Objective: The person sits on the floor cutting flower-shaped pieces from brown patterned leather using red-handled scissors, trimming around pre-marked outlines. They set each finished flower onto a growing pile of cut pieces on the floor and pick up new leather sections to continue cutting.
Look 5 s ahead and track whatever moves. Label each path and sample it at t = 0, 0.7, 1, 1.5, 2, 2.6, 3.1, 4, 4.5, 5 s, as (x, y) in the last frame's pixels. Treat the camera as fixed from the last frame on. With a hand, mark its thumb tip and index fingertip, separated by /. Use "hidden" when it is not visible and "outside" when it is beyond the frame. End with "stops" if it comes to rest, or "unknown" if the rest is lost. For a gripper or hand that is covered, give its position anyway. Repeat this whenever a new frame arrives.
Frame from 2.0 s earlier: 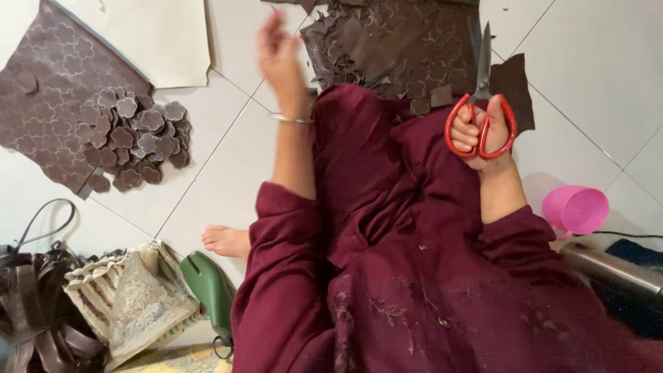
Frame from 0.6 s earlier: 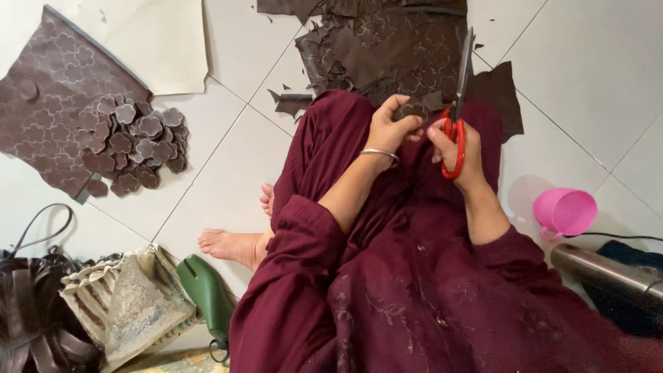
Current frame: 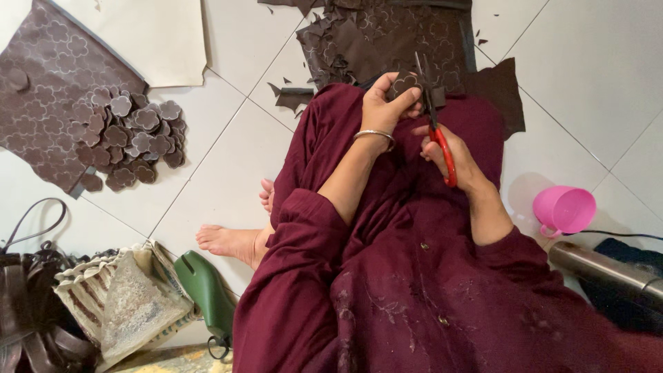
red-handled scissors: (433, 119) (433, 118) (435, 118) (434, 119) (431, 120) (444, 118) (438, 117) (445, 122) (447, 123) (436, 122)
left hand: (417, 90)/(412, 79) (421, 92)/(414, 76) (419, 93)/(410, 72) (418, 94)/(410, 76) (419, 93)/(410, 75) (423, 92)/(418, 92) (422, 92)/(417, 94) (420, 91)/(413, 96) stops
right hand: (426, 145)/(417, 132) (441, 145)/(423, 148) (447, 145)/(432, 151) (446, 143)/(426, 150) (446, 144)/(424, 152) (447, 142)/(427, 138) (447, 146)/(421, 139) (455, 141)/(440, 153) (463, 149)/(447, 156) (453, 145)/(430, 153)

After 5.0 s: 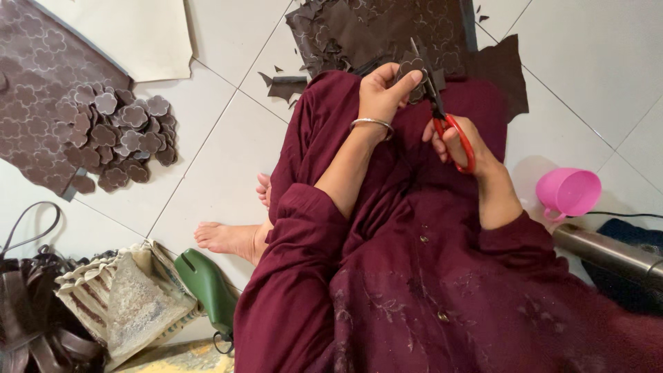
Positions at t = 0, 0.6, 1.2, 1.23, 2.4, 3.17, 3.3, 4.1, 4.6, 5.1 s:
red-handled scissors: (436, 107) (435, 106) (450, 103) (450, 103) (439, 109) (442, 109) (440, 108) (434, 107) (444, 106) (463, 75)
brown leather flower piece: (411, 70) (412, 70) (409, 70) (410, 70) (411, 71) (412, 73) (411, 72) (411, 74) (409, 73) (422, 87)
left hand: (417, 74)/(410, 79) (417, 72)/(409, 80) (417, 78)/(415, 73) (418, 78)/(415, 75) (421, 77)/(419, 77) (421, 80)/(414, 82) (419, 79)/(413, 83) (421, 79)/(414, 84) (417, 79)/(413, 78) (431, 93)/(422, 95)
right hand: (454, 131)/(430, 139) (452, 130)/(430, 142) (461, 119)/(432, 128) (461, 122)/(432, 128) (460, 135)/(425, 137) (461, 132)/(437, 141) (455, 130)/(436, 141) (457, 134)/(428, 144) (468, 123)/(447, 145) (436, 100)/(442, 98)

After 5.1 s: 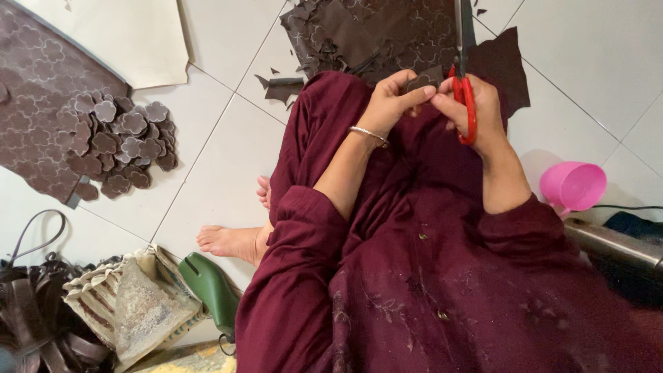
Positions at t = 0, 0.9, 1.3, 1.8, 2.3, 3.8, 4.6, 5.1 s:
red-handled scissors: (461, 70) (440, 96) (428, 99) (426, 98) (427, 100) (440, 101) (458, 99) (479, 87)
brown leather flower piece: (421, 84) (406, 64) (406, 64) (409, 64) (408, 65) (409, 67) (409, 66) (162, 80)
left hand: (429, 89)/(420, 92) (410, 68)/(406, 52) (409, 65)/(403, 55) (411, 67)/(404, 59) (410, 69)/(403, 61) (410, 71)/(407, 59) (410, 72)/(406, 54) (166, 81)/(143, 81)
right hand: (435, 97)/(440, 95) (432, 115)/(420, 111) (423, 122)/(410, 112) (433, 122)/(407, 117) (440, 123)/(407, 124) (460, 121)/(433, 136) (485, 110)/(449, 134) (523, 90)/(452, 119)

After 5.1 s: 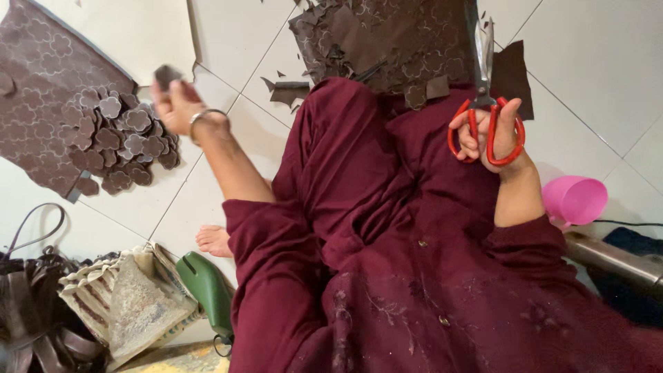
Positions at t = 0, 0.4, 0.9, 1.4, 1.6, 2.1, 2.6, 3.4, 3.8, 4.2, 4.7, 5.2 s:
red-handled scissors: (484, 98) (485, 98) (484, 98) (475, 99) (469, 103) (461, 144) (462, 157) (468, 166) (482, 149) (467, 163) stops
brown leather square with flower outline: (437, 87) (437, 87) (443, 80) (450, 72) (434, 87) (435, 113) (434, 127) (430, 126) (422, 122) (436, 119) (430, 124) (430, 123)
left hand: (172, 79)/(149, 78) (345, 15)/outside (421, 63)/(422, 59) (434, 79)/(441, 62) (433, 91)/(440, 69) (446, 119)/(436, 89) (450, 130)/(433, 97) (446, 138)/(430, 100) (440, 133)/(429, 118) (445, 133)/(439, 124) (445, 133)/(435, 126) (445, 134)/(437, 120)
right hand: (528, 103)/(455, 129) (527, 108)/(457, 128) (518, 104)/(455, 126) (464, 116)/(445, 122) (448, 126)/(439, 123) (474, 196)/(435, 149) (483, 217)/(434, 172) (503, 213)/(457, 191) (517, 205)/(451, 169) (493, 217)/(436, 171) (500, 218)/(442, 186) (494, 213)/(446, 188)

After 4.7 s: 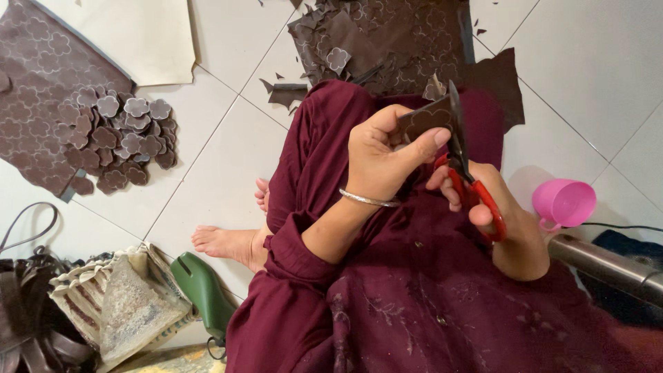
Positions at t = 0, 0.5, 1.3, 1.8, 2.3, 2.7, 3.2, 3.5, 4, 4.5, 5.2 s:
red-handled scissors: (459, 166) (459, 164) (457, 151) (456, 156) (455, 160) (462, 159) (467, 160) (463, 161) (457, 162) (462, 155) (461, 156)
brown leather square with flower outline: (427, 122) (426, 121) (425, 107) (426, 113) (427, 115) (425, 115) (423, 112) (424, 114) (423, 114) (423, 115) (425, 124)
left hand: (440, 133)/(430, 127) (440, 134)/(432, 121) (437, 116)/(427, 103) (436, 122)/(430, 112) (437, 127)/(431, 118) (433, 129)/(428, 119) (427, 123)/(420, 120) (432, 125)/(424, 124) (430, 123)/(423, 124) (431, 126)/(424, 120) (432, 134)/(429, 124)
right hand: (494, 214)/(437, 186) (488, 210)/(442, 189) (477, 198)/(433, 164) (478, 207)/(431, 166) (479, 205)/(432, 173) (486, 206)/(449, 182) (490, 206)/(456, 186) (488, 214)/(446, 179) (482, 207)/(452, 190) (478, 201)/(442, 178) (484, 209)/(436, 168)

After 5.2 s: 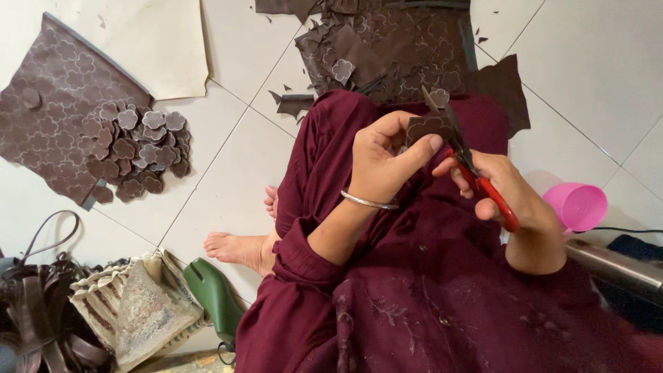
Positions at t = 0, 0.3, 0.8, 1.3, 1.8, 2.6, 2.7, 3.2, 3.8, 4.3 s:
red-handled scissors: (464, 160) (463, 160) (468, 163) (457, 166) (458, 165) (462, 161) (462, 162) (461, 164) (471, 132) (461, 116)
brown leather square with flower outline: (428, 130) (427, 128) (425, 128) (426, 126) (426, 127) (423, 132) (424, 133) (420, 131) (395, 108) (178, 120)
left hand: (435, 139)/(432, 129) (434, 135)/(429, 131) (434, 137)/(426, 132) (436, 132)/(427, 133) (435, 132)/(427, 132) (432, 141)/(424, 143) (432, 142)/(424, 144) (429, 140)/(420, 138) (397, 116)/(399, 108) (182, 115)/(165, 121)
right hand: (488, 211)/(441, 173) (493, 210)/(448, 182) (492, 211)/(464, 191) (489, 212)/(444, 191) (486, 206)/(450, 194) (487, 213)/(446, 179) (493, 215)/(450, 185) (492, 214)/(460, 196) (499, 159)/(451, 163) (485, 119)/(447, 145)

